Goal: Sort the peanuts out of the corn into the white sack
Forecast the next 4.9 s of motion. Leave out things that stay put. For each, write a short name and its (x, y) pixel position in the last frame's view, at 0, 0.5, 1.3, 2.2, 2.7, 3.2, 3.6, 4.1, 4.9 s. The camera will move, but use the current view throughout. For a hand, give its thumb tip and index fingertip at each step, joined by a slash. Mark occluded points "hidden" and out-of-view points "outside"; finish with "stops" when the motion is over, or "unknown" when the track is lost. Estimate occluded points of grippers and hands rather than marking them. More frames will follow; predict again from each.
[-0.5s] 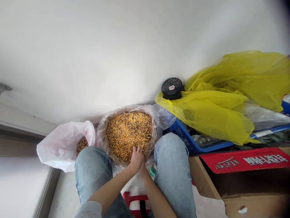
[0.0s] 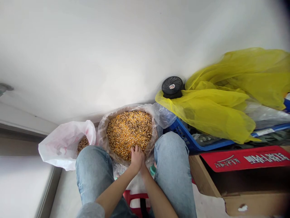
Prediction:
small handful of peanuts: hidden (138, 155) (136, 153) (136, 148) (80, 133) hidden hidden hidden hidden
left hand: (141, 153)/(146, 152) (136, 152)/(136, 152) (128, 141)/(127, 140) (120, 149)/(123, 147) unknown

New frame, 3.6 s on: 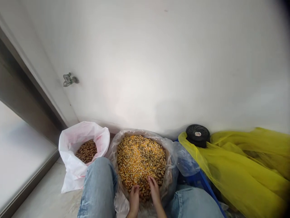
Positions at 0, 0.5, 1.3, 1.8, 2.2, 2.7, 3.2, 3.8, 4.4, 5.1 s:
left hand: (137, 187)/(139, 186) (125, 157)/(120, 154) (124, 151)/(119, 151) (134, 150)/(133, 146) (129, 143)/(126, 139) (130, 143)/(129, 143) (132, 141)/(130, 138) (128, 145)/(126, 142) stops
right hand: (149, 178)/(149, 176) (156, 168)/(160, 168) (157, 158)/(159, 159) (158, 155)/(161, 153) (159, 155)/(164, 156) (158, 155)/(158, 157) (160, 154)/(164, 155) (158, 156)/(161, 159) (159, 156)/(161, 158) (163, 153)/(160, 155)

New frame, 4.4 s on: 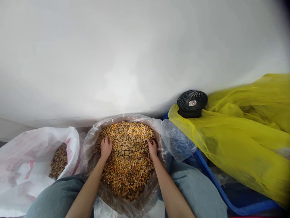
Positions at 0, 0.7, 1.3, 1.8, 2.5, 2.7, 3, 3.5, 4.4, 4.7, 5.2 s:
large scoop of peanuts: hidden hidden hidden (126, 147) (126, 147) (126, 147) (123, 149) (121, 149) (122, 158) (119, 173) (120, 176)
left hand: (110, 140)/(109, 136) (109, 140)/(108, 137) (110, 141)/(109, 137) (109, 141)/(109, 137) (106, 143)/(104, 139) (105, 143)/(107, 141) (117, 143)/(118, 140) (116, 144)/(118, 139) (115, 145)/(120, 141) (111, 152)/(114, 146) (111, 154)/(114, 147)
right hand: (148, 140)/(150, 140) (151, 137)/(149, 138) (149, 140)/(147, 140) (135, 138)/(129, 137) (148, 146)/(144, 144) (143, 144)/(140, 141) (130, 143)/(127, 140) (128, 147)/(127, 141) (136, 145)/(129, 141) (137, 152)/(132, 148) (140, 154)/(135, 150)

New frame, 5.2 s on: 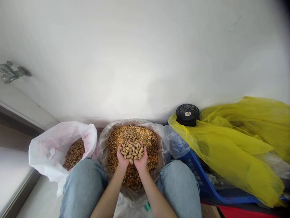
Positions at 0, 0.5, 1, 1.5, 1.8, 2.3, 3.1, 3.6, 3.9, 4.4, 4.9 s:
large scoop of peanuts: (132, 150) (132, 150) (133, 149) (134, 149) (134, 149) (131, 148) (130, 148) (124, 147) (128, 149) (131, 150) (111, 159)
left hand: (123, 145)/(125, 139) (122, 144)/(124, 139) (124, 142)/(127, 139) (125, 143)/(129, 142) (125, 144)/(127, 141) (122, 145)/(124, 140) (120, 145)/(121, 141) (121, 145)/(122, 140) (125, 145)/(126, 141) (126, 144)/(129, 140) (112, 151)/(111, 147)
right hand: (145, 147)/(141, 143) (144, 146)/(141, 144) (144, 147)/(141, 144) (145, 147)/(142, 144) (144, 147)/(142, 143) (144, 146)/(140, 142) (145, 147)/(142, 142) (137, 145)/(137, 140) (141, 146)/(136, 142) (141, 148)/(139, 144) (124, 148)/(122, 146)

